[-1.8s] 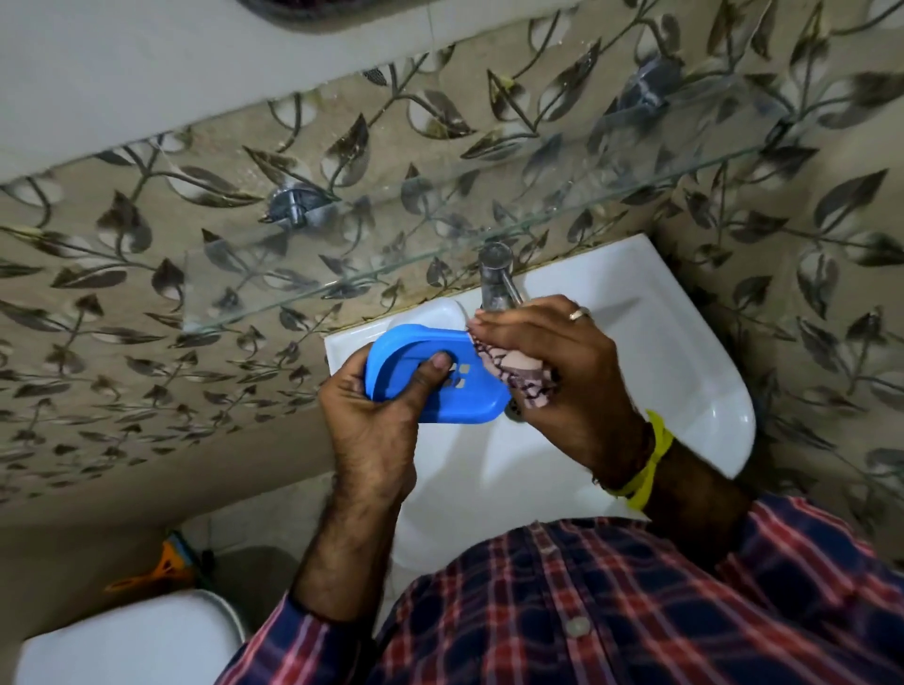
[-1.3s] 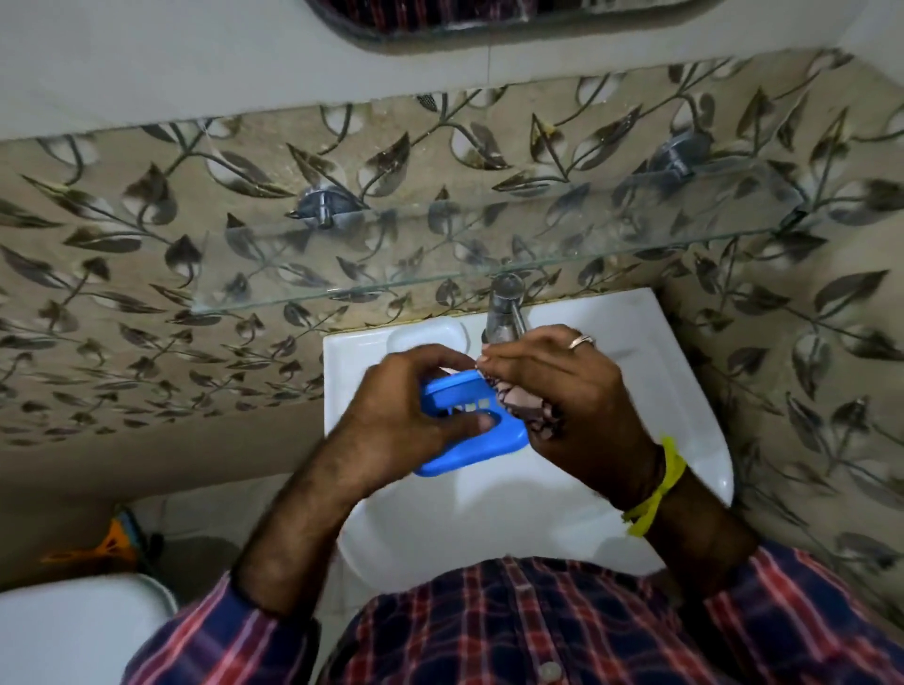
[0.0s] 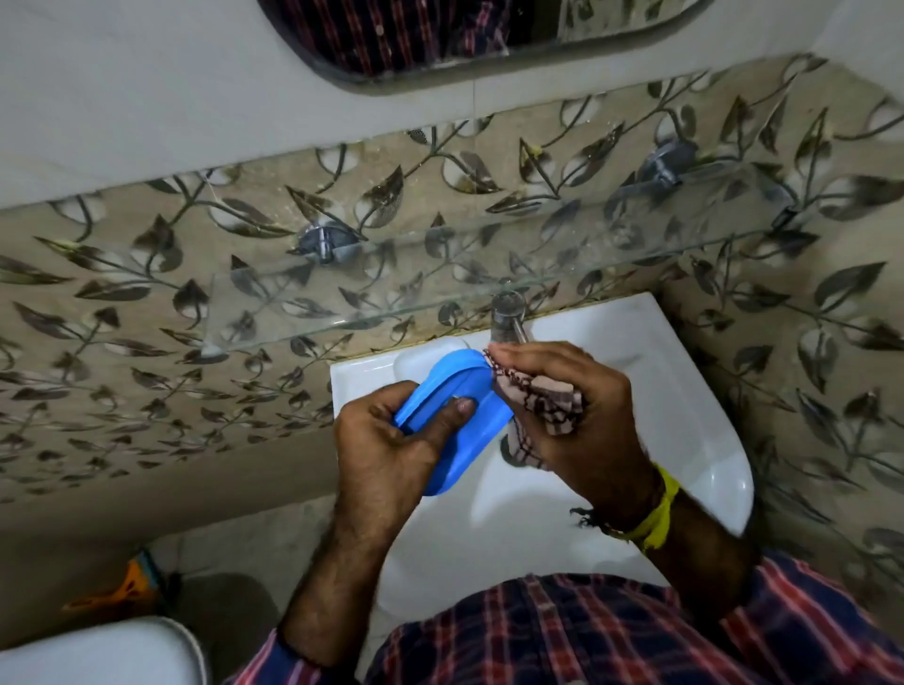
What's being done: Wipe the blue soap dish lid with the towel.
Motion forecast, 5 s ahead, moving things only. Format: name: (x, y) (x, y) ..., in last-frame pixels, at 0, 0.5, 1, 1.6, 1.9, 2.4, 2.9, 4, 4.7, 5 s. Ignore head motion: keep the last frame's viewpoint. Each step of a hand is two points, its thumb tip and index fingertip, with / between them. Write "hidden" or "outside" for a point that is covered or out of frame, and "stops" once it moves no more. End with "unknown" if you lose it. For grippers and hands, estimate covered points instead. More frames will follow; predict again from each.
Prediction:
blue slotted soap dish lid: (455, 421) (464, 442) (444, 417) (449, 392) (445, 381) (460, 368) (506, 412) (503, 418) (494, 423) (492, 419)
pink checked towel: (537, 404) (516, 390) (535, 415) (539, 419) (540, 424) (547, 411) (538, 373) (522, 380) (504, 411) (501, 426)
left hand: (467, 403)/(449, 418) (475, 393)/(468, 385) (443, 367)/(442, 356) (432, 339)/(434, 335) (420, 329)/(422, 331) (424, 326)/(432, 333) (531, 478)/(491, 347) (448, 357)/(524, 344) (453, 364)/(519, 360) (454, 362)/(529, 368)
right hand: (506, 382)/(502, 353) (497, 378)/(473, 349) (496, 387)/(498, 356) (498, 392)/(505, 366) (501, 398)/(507, 370) (511, 379)/(521, 350) (545, 381)/(514, 347) (506, 377)/(493, 351) (513, 406)/(486, 372) (507, 420)/(487, 386)

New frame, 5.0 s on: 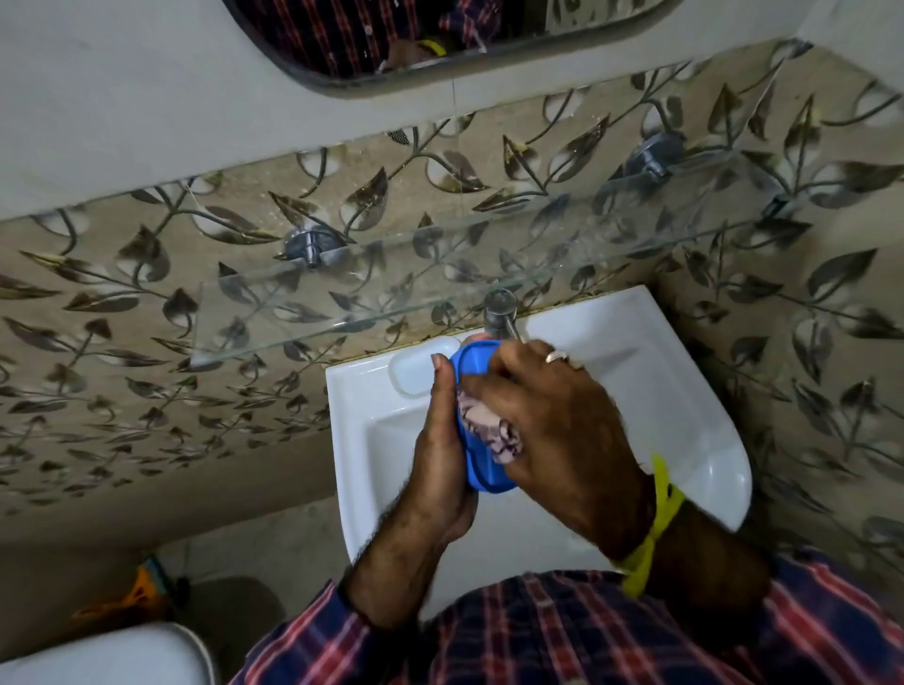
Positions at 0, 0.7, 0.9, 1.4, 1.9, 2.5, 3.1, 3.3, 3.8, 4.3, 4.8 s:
blue slotted soap dish lid: (482, 421) (472, 385) (465, 379) (468, 377) (469, 387) (481, 412) (478, 424) (481, 415) (476, 404) (470, 395) (469, 376)
pink checked towel: (490, 428) (502, 461) (507, 483) (512, 425) (507, 398) (499, 389) (493, 371) (510, 372) (514, 369) (522, 378) (525, 402)
left hand: (442, 364)/(518, 369) (422, 332)/(505, 358) (419, 322)/(497, 346) (416, 320)/(497, 338) (433, 332)/(505, 348) (443, 357)/(513, 356) (443, 358)/(493, 349) (439, 351)/(489, 344) (439, 348)/(484, 333) (437, 337)/(476, 327) (446, 321)/(470, 313)
right hand: (496, 422)/(475, 388) (491, 448)/(470, 422) (486, 457)/(475, 442) (509, 416)/(491, 389) (508, 402)/(489, 365) (506, 391)/(484, 354) (483, 370)/(484, 348) (498, 374)/(505, 365) (501, 366)/(505, 360) (492, 371)/(504, 371) (496, 396)/(517, 404)

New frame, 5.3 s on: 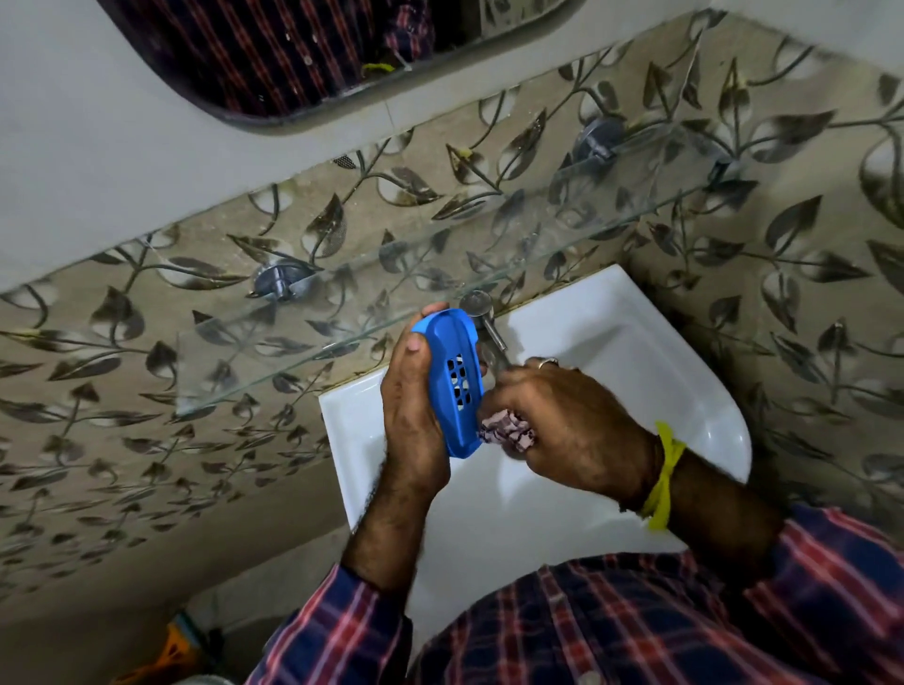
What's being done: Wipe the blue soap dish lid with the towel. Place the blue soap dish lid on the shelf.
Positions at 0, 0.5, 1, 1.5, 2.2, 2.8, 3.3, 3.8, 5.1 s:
blue slotted soap dish lid: (456, 383) (443, 383) (440, 393) (442, 399) (456, 433) (453, 500) (464, 514) (455, 447) (428, 253)
pink checked towel: (507, 431) (488, 459) (499, 444) (499, 458) (485, 426) (552, 460) (575, 473) (555, 432) (556, 399)
left hand: (427, 327)/(452, 314) (415, 331)/(441, 328) (388, 346)/(437, 349) (380, 351)/(441, 356) (417, 372)/(451, 372) (433, 436)/(467, 451) (506, 487)/(454, 477) (505, 454)/(439, 401) (468, 282)/(418, 202)
right hand: (511, 433)/(475, 425) (493, 459)/(455, 456) (508, 442)/(462, 432) (507, 457)/(459, 453) (468, 428)/(451, 423) (525, 418)/(526, 408) (552, 431)/(553, 425) (528, 392)/(526, 380) (546, 369)/(538, 355)

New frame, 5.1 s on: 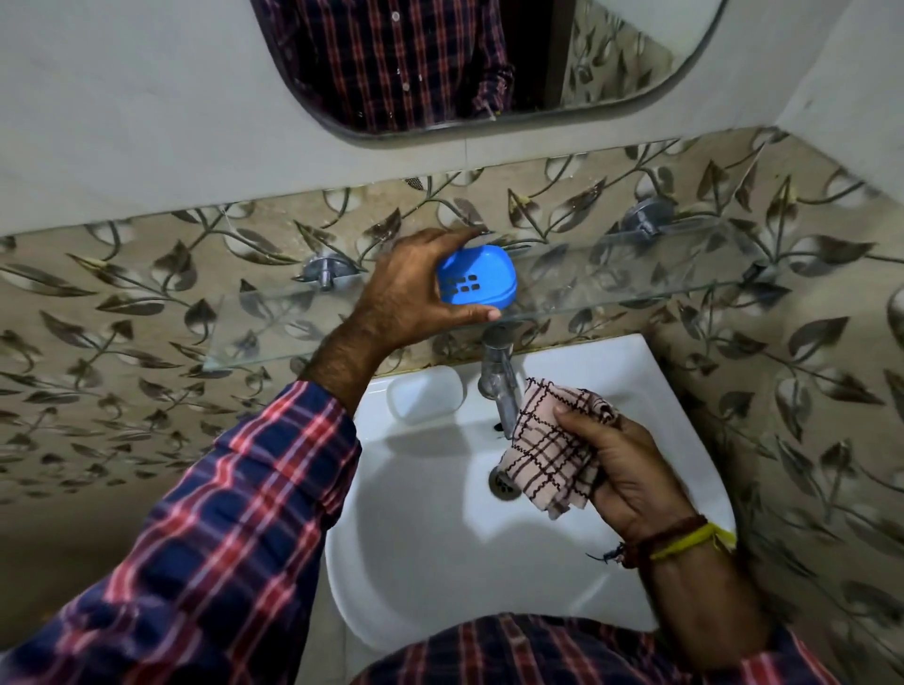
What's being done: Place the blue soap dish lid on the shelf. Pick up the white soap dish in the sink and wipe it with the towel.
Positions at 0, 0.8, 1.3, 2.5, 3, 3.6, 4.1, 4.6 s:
pink checked towel: (555, 445) (533, 459) (529, 464) (524, 465) (522, 485) (524, 500) (519, 506) (527, 487)
white soap dish: (425, 394) (425, 394) (430, 428) (482, 443) (487, 430) stops
left hand: (500, 315)/(472, 232) (424, 441)/(406, 409) (417, 471)/(405, 456) (486, 409)/(504, 382) (484, 389)/(510, 369) (491, 384)/(518, 367) (495, 377)/(513, 366) (463, 344)/(504, 348)
right hand: (553, 414)/(548, 399) (525, 424)/(524, 410) (522, 428)/(524, 412) (496, 418)/(493, 402) (487, 438)/(474, 428) (485, 458)/(475, 447) (480, 461)/(472, 457) (474, 427)/(473, 434)

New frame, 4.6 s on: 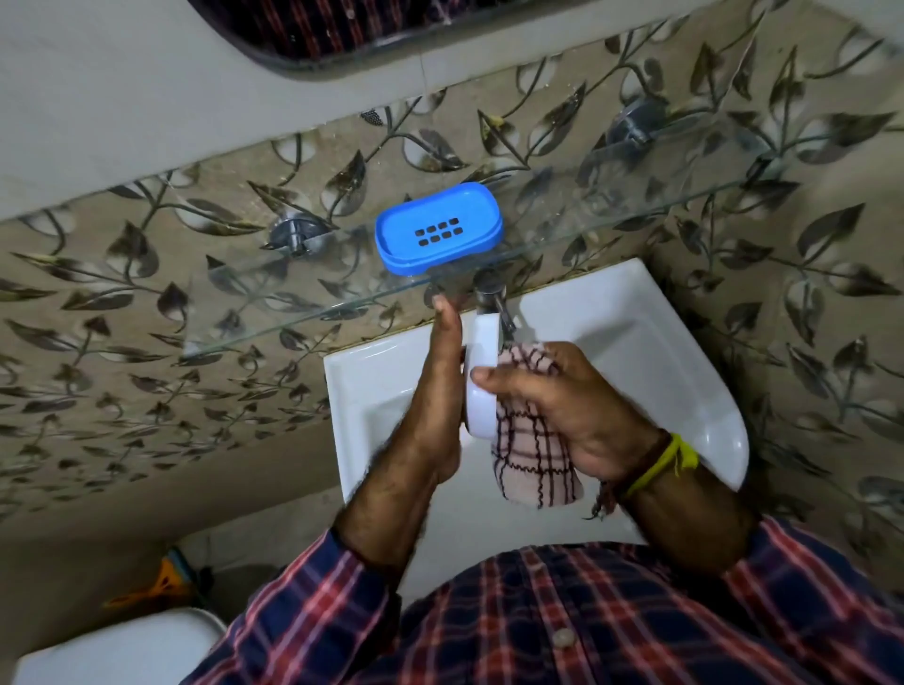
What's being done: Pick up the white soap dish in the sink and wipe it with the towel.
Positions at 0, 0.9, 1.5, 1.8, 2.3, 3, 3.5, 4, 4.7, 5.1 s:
pink checked towel: (533, 429) (532, 421) (528, 423) (525, 403) (523, 439) (538, 411) (515, 420) (521, 428) (487, 394) (513, 423)
white soap dish: (483, 376) (484, 376) (475, 374) (482, 356) (476, 371) (479, 383) (472, 361) (449, 377) (471, 424) (473, 407)
left hand: (447, 291)/(492, 290) (467, 321)/(512, 335) (445, 316)/(537, 354) (460, 338)/(528, 333) (439, 321)/(518, 334) (511, 392)/(475, 316) (452, 344)/(505, 338) (374, 313)/(472, 329) (418, 352)/(503, 356) (408, 349)/(509, 357)
right hand: (470, 376)/(472, 384) (484, 395)/(466, 364) (469, 388)/(481, 389) (473, 353)/(479, 362) (476, 414)/(467, 408) (485, 355)/(461, 343) (472, 372)/(470, 380) (487, 401)/(476, 376) (469, 392)/(451, 375) (471, 415)/(471, 397)

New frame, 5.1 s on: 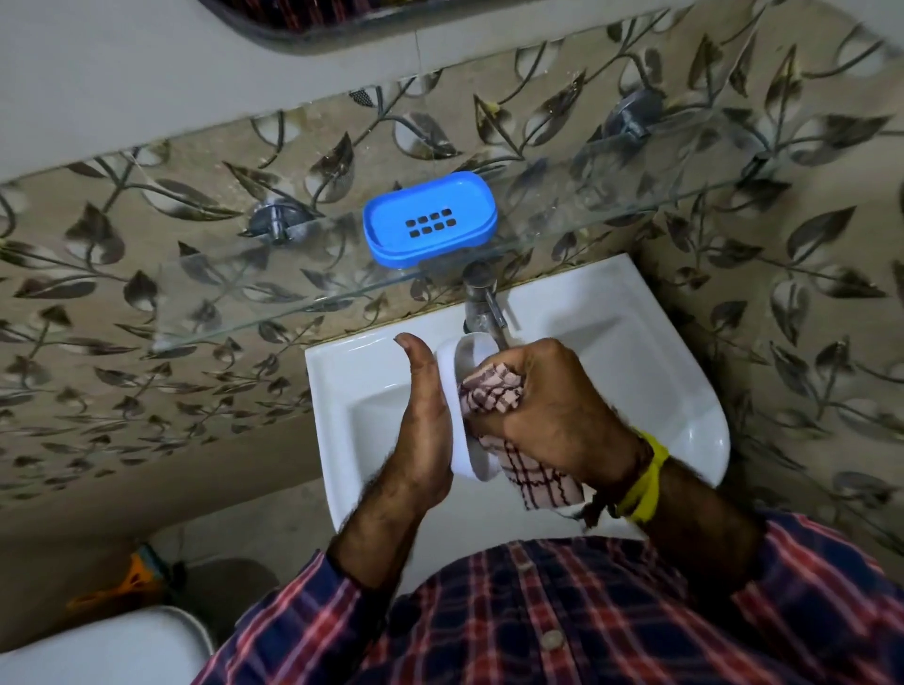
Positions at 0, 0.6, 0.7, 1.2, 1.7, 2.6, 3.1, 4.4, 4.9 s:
pink checked towel: (508, 424) (490, 410) (486, 403) (494, 389) (488, 357) (496, 368) (538, 375) (462, 397) (493, 423)
white soap dish: (466, 405) (472, 387) (470, 380) (468, 374) (469, 377) (484, 397) (485, 406) (467, 428) (436, 403)
left hand: (399, 346)/(504, 354) (420, 321)/(519, 345) (433, 314)/(516, 341) (428, 317)/(506, 337) (427, 316)/(513, 324) (460, 332)/(528, 345) (451, 326)/(472, 350) (419, 336)/(431, 363) (387, 335)/(412, 362)
right hand: (465, 415)/(465, 396) (467, 445)/(478, 411) (463, 437)/(471, 403) (488, 396)/(488, 363) (473, 359)/(479, 334) (486, 368)/(487, 346) (492, 358)/(494, 337) (445, 419)/(439, 370) (467, 416)/(453, 387)

